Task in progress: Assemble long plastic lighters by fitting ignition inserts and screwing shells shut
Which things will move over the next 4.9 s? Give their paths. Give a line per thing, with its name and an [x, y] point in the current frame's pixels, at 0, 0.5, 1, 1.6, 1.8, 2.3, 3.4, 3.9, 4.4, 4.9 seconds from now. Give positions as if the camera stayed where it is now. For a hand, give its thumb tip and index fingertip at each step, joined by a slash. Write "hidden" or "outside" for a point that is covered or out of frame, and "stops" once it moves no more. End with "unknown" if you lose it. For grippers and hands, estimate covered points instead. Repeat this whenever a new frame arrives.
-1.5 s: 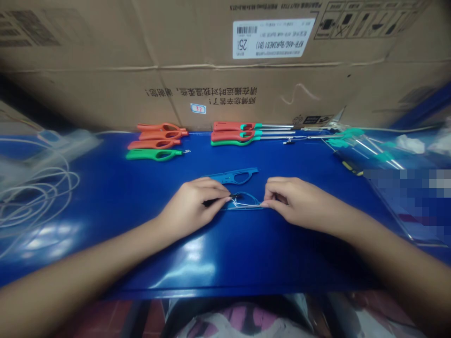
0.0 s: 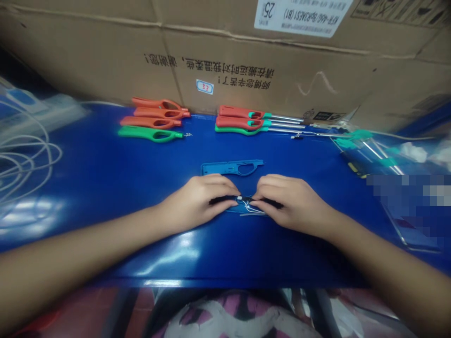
blue lighter shell half with metal nozzle and ignition wires: [243, 207] [244, 208] [245, 207] [245, 205] [246, 203] [250, 199] stops
left hand: [237, 203]/[244, 200] [237, 202]/[245, 201] [239, 206]/[248, 206] [236, 213]/[242, 203] [235, 211]/[241, 201] [230, 210]/[247, 202] [231, 210]/[245, 207] [232, 209]/[245, 206] [233, 209]/[244, 207] [224, 213]/[237, 207]
right hand: [254, 202]/[258, 206] [255, 204]/[260, 209] [260, 203]/[258, 209] [260, 218]/[251, 212] [257, 214]/[255, 214] [258, 213]/[271, 215] [265, 206]/[259, 209] [265, 205]/[259, 209] [265, 206]/[259, 208] [262, 207]/[254, 201]

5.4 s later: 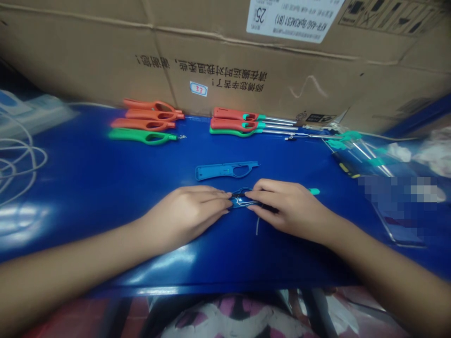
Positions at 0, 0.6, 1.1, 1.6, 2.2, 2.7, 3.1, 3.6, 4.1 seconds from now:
left hand: [226, 213]/[235, 208] [227, 212]/[234, 203] [227, 213]/[232, 198] [227, 211]/[243, 206] [220, 210]/[241, 208] [218, 211]/[237, 208] [218, 210]/[237, 208] [219, 209]/[239, 209] [216, 208]/[236, 206]
right hand: [252, 207]/[244, 199] [251, 208]/[245, 202] [250, 207]/[242, 201] [256, 211]/[249, 205] [325, 146]/[328, 136] [332, 144]/[333, 144] [342, 149]/[340, 150] [346, 144]/[341, 149] [285, 166]/[287, 166]

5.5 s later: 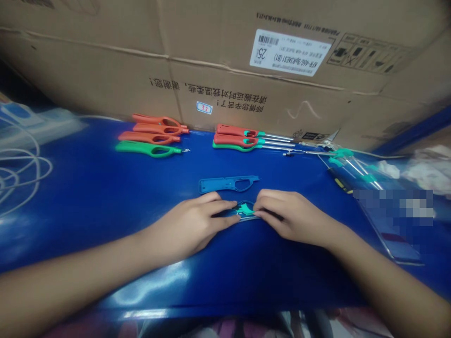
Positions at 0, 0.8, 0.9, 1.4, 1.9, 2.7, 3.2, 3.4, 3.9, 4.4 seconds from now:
right hand: [258, 212]/[256, 216] [258, 214]/[256, 220] [258, 214]/[256, 220] [257, 216]/[255, 219] [257, 216]/[257, 221] [259, 217]/[260, 225] [260, 220]/[256, 222] [261, 224]/[257, 218] [263, 239]/[245, 219] [264, 229]/[254, 220]

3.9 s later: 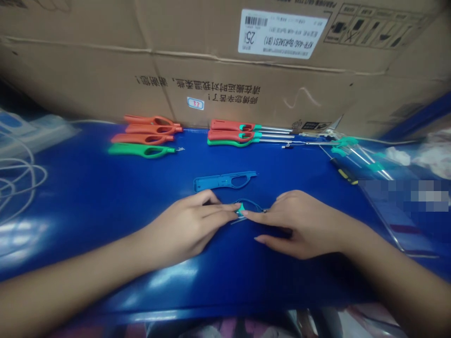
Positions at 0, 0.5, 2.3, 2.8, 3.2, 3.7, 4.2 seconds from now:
clear lighter fuel tank: hidden hidden hidden hidden hidden [258, 159] [221, 195]
left hand: [222, 223]/[241, 216] [223, 224]/[240, 217] [218, 227]/[231, 203] [221, 229]/[231, 207] [221, 229]/[231, 207] [229, 208]/[235, 187] [227, 201]/[236, 197]
right hand: [260, 237]/[241, 217] [261, 227]/[250, 218] [337, 153]/[345, 144] [336, 150]/[343, 152] unknown

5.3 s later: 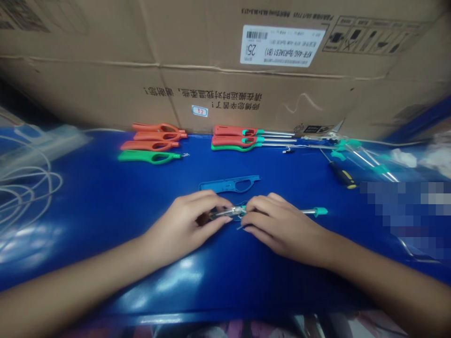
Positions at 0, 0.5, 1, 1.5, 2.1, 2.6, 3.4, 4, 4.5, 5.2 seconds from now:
clear lighter fuel tank: [223, 213] [222, 213] [224, 214] [224, 215] [226, 216] [227, 217] [226, 219] [226, 220] [227, 220] [229, 222]
left hand: [227, 219]/[234, 212] [226, 216]/[232, 211] [227, 218]/[234, 213] [226, 219]/[235, 212] [229, 222]/[238, 212] [231, 225]/[240, 215] [232, 226]/[242, 216] [233, 225]/[242, 216] [236, 227]/[244, 213] [235, 228]/[238, 219]
right hand: [247, 229]/[243, 227] [247, 225]/[245, 226] [250, 213]/[249, 217] [250, 215]/[248, 220] [250, 214]/[249, 220] [249, 212]/[249, 219] [249, 214]/[250, 222] [248, 214]/[248, 222] [252, 209]/[250, 216] [249, 212]/[255, 220]

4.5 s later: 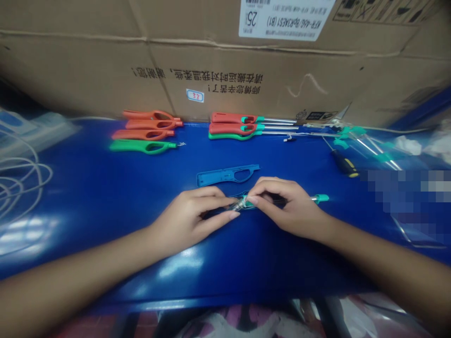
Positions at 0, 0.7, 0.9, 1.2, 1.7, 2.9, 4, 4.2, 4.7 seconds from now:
clear lighter fuel tank: [225, 209] [227, 212] [228, 210] [226, 210] [225, 211] [214, 206] [211, 204] [212, 204] [217, 206]
left hand: [235, 216]/[243, 203] [233, 217]/[237, 209] [232, 215]/[236, 207] [232, 216]/[238, 207] [232, 214]/[238, 206] [221, 209]/[224, 206] [220, 205]/[226, 205] [220, 205]/[225, 204] [221, 209]/[227, 209]
right hand: [251, 199]/[249, 205] [248, 202]/[254, 209] [250, 202]/[252, 209] [248, 203]/[249, 209] [248, 204]/[248, 210] [253, 215]/[234, 202] [252, 217]/[232, 200] [252, 218]/[232, 204] [253, 220]/[231, 210]

